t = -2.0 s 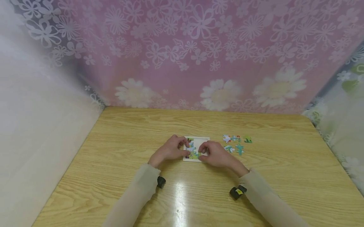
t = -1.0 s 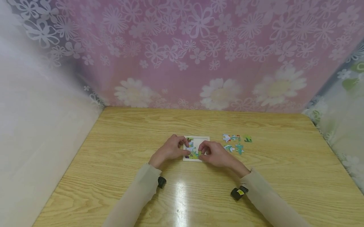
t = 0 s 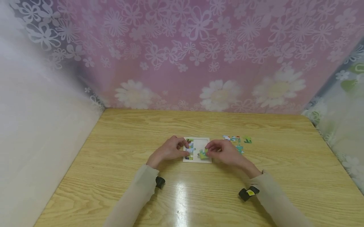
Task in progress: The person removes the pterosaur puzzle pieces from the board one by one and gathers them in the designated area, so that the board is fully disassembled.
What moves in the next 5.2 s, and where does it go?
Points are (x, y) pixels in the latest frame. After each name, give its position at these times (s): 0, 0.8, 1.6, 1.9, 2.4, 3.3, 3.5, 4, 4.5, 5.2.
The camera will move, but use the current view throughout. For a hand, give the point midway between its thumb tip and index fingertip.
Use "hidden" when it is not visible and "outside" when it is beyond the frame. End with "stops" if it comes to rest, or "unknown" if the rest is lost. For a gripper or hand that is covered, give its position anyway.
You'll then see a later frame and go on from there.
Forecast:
green and teal puzzle piece: (203, 154) (227, 151) (249, 150) stops
left hand: (193, 151) (192, 144) stops
right hand: (210, 152) (234, 148) (255, 146) (257, 147) (252, 142) (216, 138) (211, 138) (199, 139) (195, 142) (195, 139)

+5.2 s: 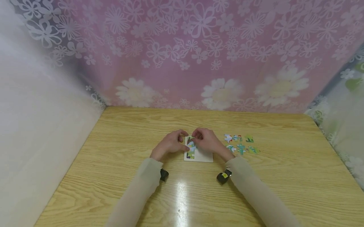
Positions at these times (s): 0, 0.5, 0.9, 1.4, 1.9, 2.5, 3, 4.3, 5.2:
puzzle piece with brown tree trunk: (191, 141) (191, 141) (191, 140) (197, 139) (206, 142) (221, 152) (229, 157) (230, 158) hidden
right hand: (196, 138) (196, 138) (196, 137) (203, 135) (212, 139) (227, 148) (235, 154) (232, 150) (208, 146)

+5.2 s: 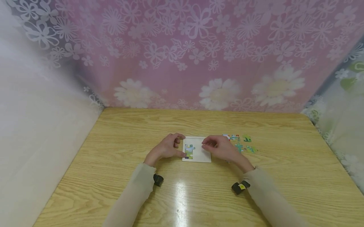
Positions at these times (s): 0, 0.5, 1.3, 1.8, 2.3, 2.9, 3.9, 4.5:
pale blue puzzle piece: (189, 148) (189, 148) (189, 148) (189, 148) (189, 147) (197, 146) (234, 153) (241, 159)
right hand: (206, 146) (197, 145) (195, 146) (195, 146) (194, 145) (202, 142) (239, 151) (246, 156)

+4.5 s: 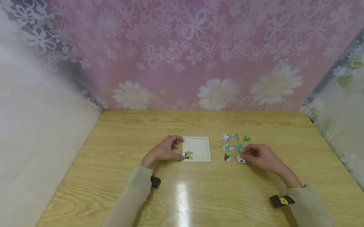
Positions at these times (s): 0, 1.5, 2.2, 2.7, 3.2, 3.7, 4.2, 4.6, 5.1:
green puzzle piece with dark purple corner: (189, 155) (189, 155) (189, 155) (189, 155) (190, 154) (194, 153) (205, 151) (217, 150) (233, 152)
right hand: (245, 155) (213, 149) (198, 150) (196, 153) (197, 152) (201, 150) (213, 148) (224, 148) (239, 149)

